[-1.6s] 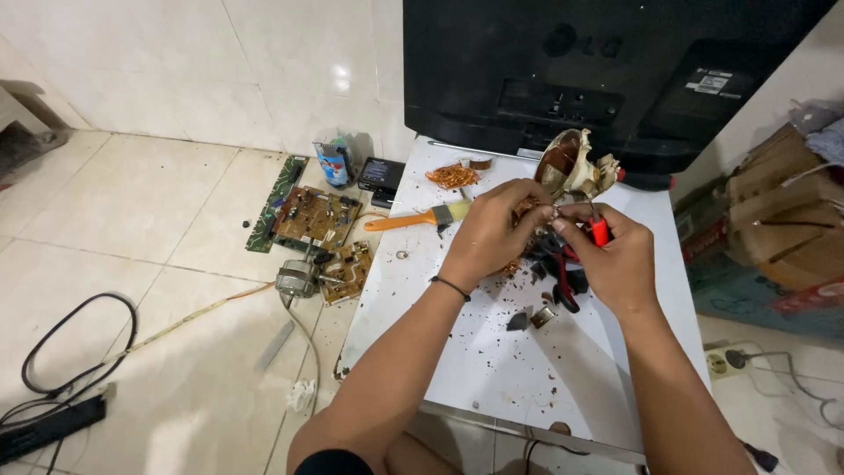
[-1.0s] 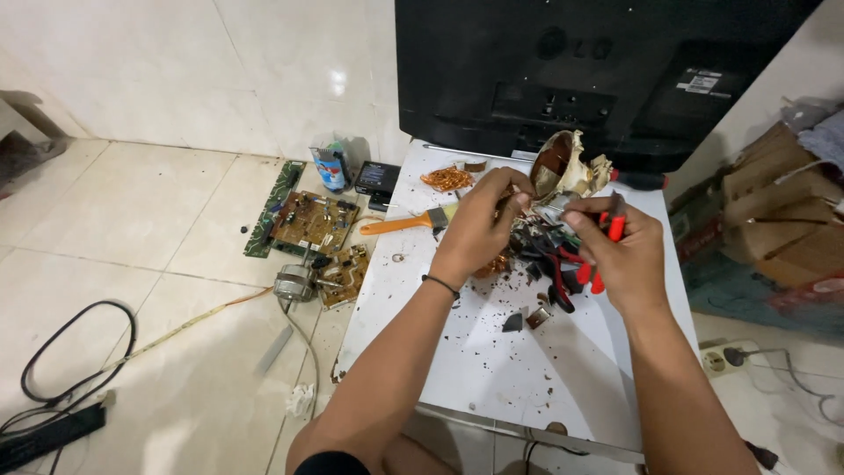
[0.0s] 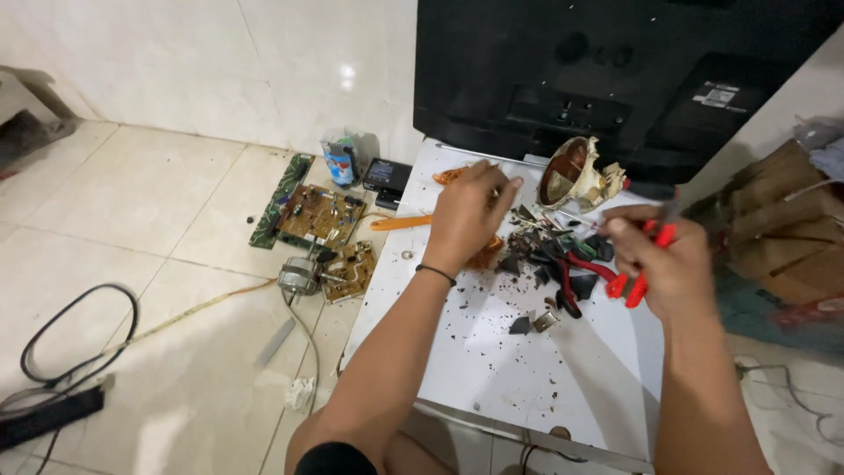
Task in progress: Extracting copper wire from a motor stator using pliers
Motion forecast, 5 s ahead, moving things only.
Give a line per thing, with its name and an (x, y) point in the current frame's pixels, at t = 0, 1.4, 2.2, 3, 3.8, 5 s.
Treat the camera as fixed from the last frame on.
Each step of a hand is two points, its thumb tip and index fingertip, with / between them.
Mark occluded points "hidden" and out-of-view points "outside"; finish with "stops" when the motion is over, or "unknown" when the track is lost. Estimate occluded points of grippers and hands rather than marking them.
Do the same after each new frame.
red utility knife: (655, 251) (580, 240) (557, 261) (632, 240) (635, 256) (626, 258)
copper wire coil: (487, 253) (487, 253) (505, 253) (606, 207) (618, 207) (625, 203)
left hand: (517, 182)/(503, 194) (552, 222)/(547, 225) (514, 168)/(516, 166) (561, 264)/(550, 204) (557, 214)/(542, 182) (571, 224)/(561, 209)
right hand: (618, 227)/(609, 216) (561, 234)/(572, 231) (509, 273)/(526, 228) (592, 211)/(598, 239) (626, 208)/(627, 217) (624, 191)/(622, 211)

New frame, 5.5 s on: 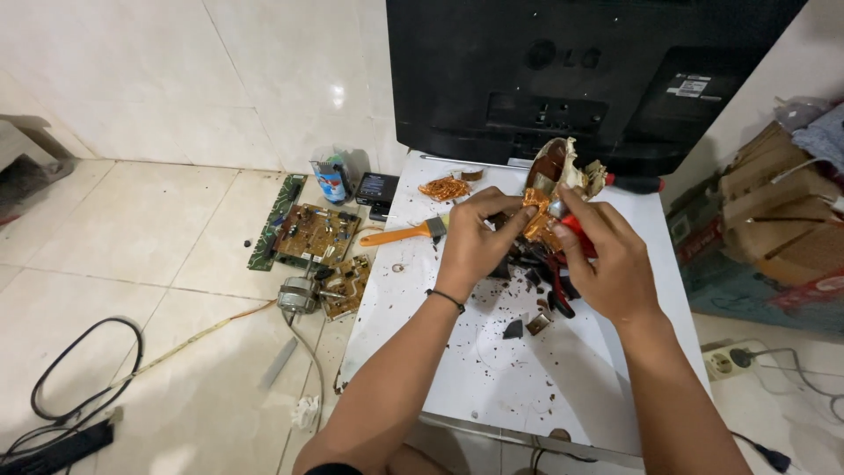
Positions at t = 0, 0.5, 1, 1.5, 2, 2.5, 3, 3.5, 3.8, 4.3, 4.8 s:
red utility knife: (576, 230) (572, 234) (565, 237) (563, 237) (568, 241) (566, 242) (570, 240) (566, 243) (567, 245) (569, 242) (584, 235)
left hand: (530, 210)/(529, 205) (531, 216)/(534, 209) (528, 220)/(537, 211) (529, 222)/(536, 215) (531, 220)/(536, 216) (529, 225)/(537, 220) (532, 222)/(535, 216) stops
right hand: (555, 224)/(559, 189) (548, 232)/(548, 206) (546, 234)/(542, 209) (548, 234)/(540, 212) (547, 236)/(542, 209) (545, 235)/(539, 214) (548, 231)/(539, 213) (542, 239)/(541, 212) (540, 239)/(537, 216) (543, 235)/(537, 214) (562, 224)/(559, 200)

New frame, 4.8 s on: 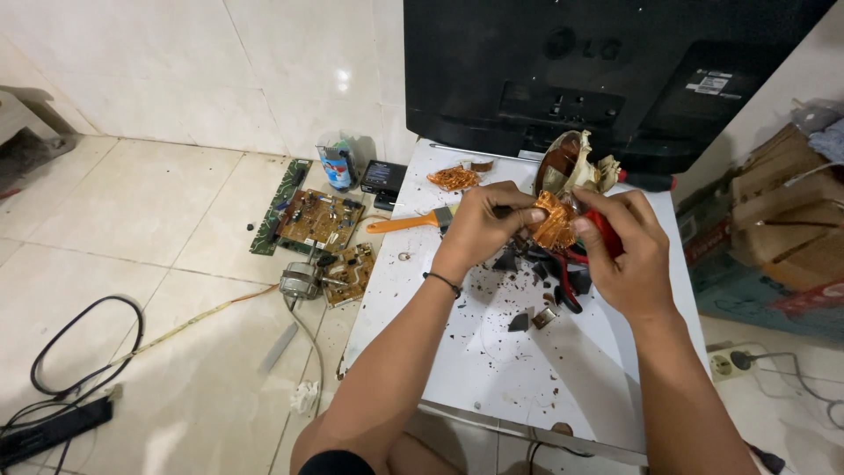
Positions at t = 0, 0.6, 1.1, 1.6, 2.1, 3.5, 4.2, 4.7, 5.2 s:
red utility knife: (600, 230) (582, 236) (602, 230) (589, 250) (586, 257) (609, 235) (594, 232) stops
copper wire coil: (553, 222) (548, 223) (555, 222) (544, 202) (546, 204) (520, 187) (456, 113) (465, 169) (455, 123)
tangled clump of copper wire: (454, 177) (454, 177) (454, 177) (454, 177) (454, 177) (454, 177) (454, 177) (465, 175) (453, 132)
left hand: (543, 216)/(544, 208) (545, 219)/(549, 212) (549, 219)/(550, 210) (519, 192)/(513, 185) (524, 188)/(515, 182) (512, 165)/(514, 164) (453, 123)/(464, 89) (467, 182)/(478, 148) (439, 120)/(453, 92)
right hand: (577, 217)/(575, 193) (556, 228)/(556, 204) (578, 219)/(575, 196) (563, 248)/(544, 237) (545, 268)/(540, 252) (580, 216)/(592, 184) (578, 215)/(578, 194) (578, 219)/(577, 197) (577, 222)/(576, 200)

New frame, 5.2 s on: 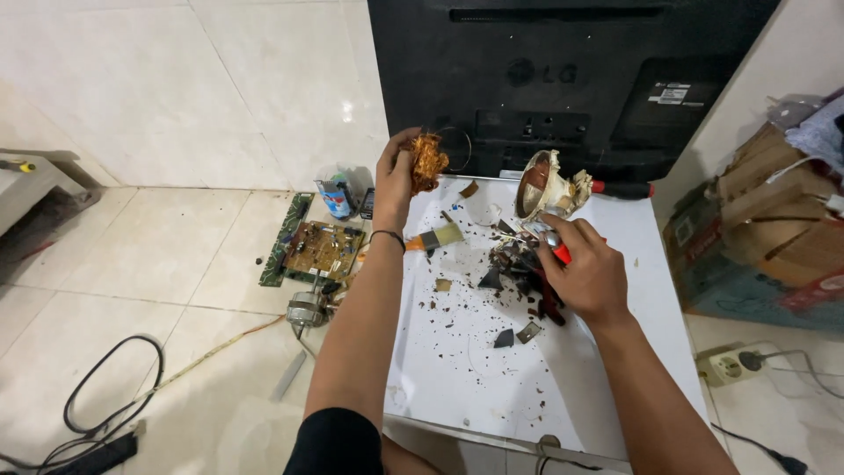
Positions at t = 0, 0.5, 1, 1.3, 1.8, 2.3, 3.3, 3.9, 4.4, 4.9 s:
red utility knife: (559, 249) (553, 256) (550, 261) (556, 255) (583, 252) (581, 253) (581, 252) (575, 252) (563, 249) (576, 235)
copper wire coil: (427, 158) (482, 199) (502, 236) (520, 229) (552, 220) (550, 222) (549, 223) (542, 213) (524, 240) (518, 242)
tangled clump of copper wire: (426, 166) (480, 192) (492, 207) (455, 179) (444, 172) (445, 167) (439, 154) (442, 184) stops
left hand: (412, 157)/(424, 131) (475, 180)/(481, 160) (481, 196)/(496, 184) (449, 175)/(432, 147) (444, 171)/(430, 154) (440, 166)/(427, 149) (429, 156)/(415, 145) (526, 215)/(528, 209) (515, 225)/(518, 215) (501, 217)/(509, 209)
right hand: (546, 241)/(542, 220) (525, 239)/(530, 216) (520, 251)/(530, 226) (527, 247)/(543, 232) (565, 236)/(573, 222) (562, 235)/(571, 224) (561, 236)/(570, 225) (549, 232)/(566, 221) (533, 230)/(537, 215) (568, 232)/(572, 212)

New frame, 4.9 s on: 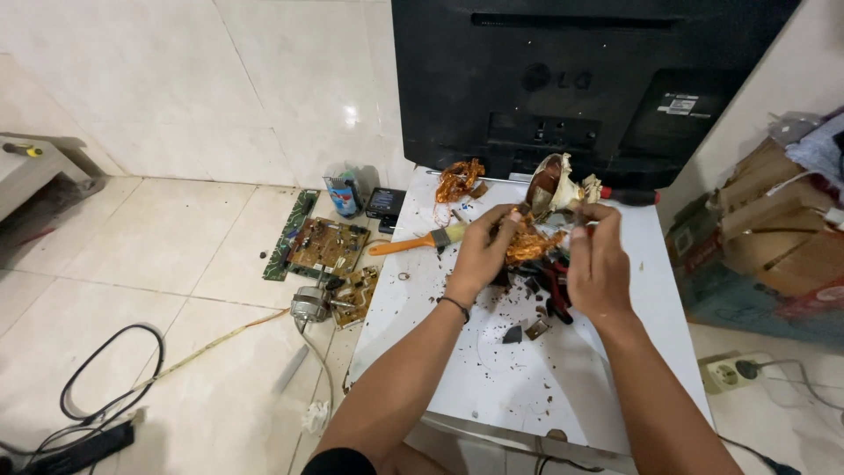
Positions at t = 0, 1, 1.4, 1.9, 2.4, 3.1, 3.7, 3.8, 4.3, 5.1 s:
red utility knife: (588, 235) (565, 246) (561, 250) (561, 248) (562, 250) stops
copper wire coil: (530, 240) (534, 254) stops
left hand: (515, 215)/(521, 208) (531, 225)/(533, 217) (523, 227)/(531, 214) stops
right hand: (581, 231)/(584, 213) (542, 237)/(546, 215) (543, 244)/(546, 224) (541, 246)/(541, 221) (538, 243)/(536, 221) (544, 245)/(543, 220) (539, 245)/(537, 222) stops

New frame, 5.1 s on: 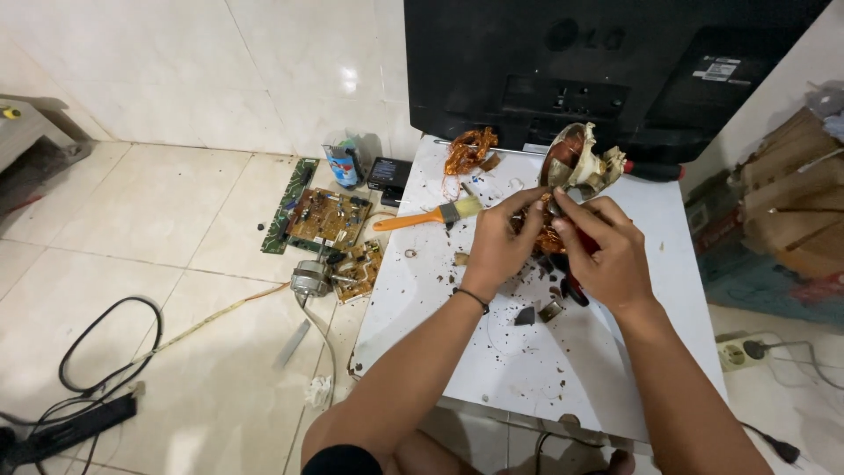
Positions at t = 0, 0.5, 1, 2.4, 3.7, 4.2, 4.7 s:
red utility knife: (582, 234) (578, 232) (574, 229) (581, 227) (602, 225) (604, 226) (589, 231)
left hand: (536, 206)/(547, 190) (539, 207)/(547, 192) (539, 211)/(545, 195) (539, 201)/(544, 195) (556, 206)/(552, 203) (560, 217)/(557, 207) (552, 215)/(552, 207)
right hand: (557, 220)/(555, 193) (557, 218)/(555, 192) (556, 216)/(553, 195) (557, 220)/(558, 193) (561, 215)/(572, 200) (565, 216)/(577, 214) (565, 211)/(571, 208)

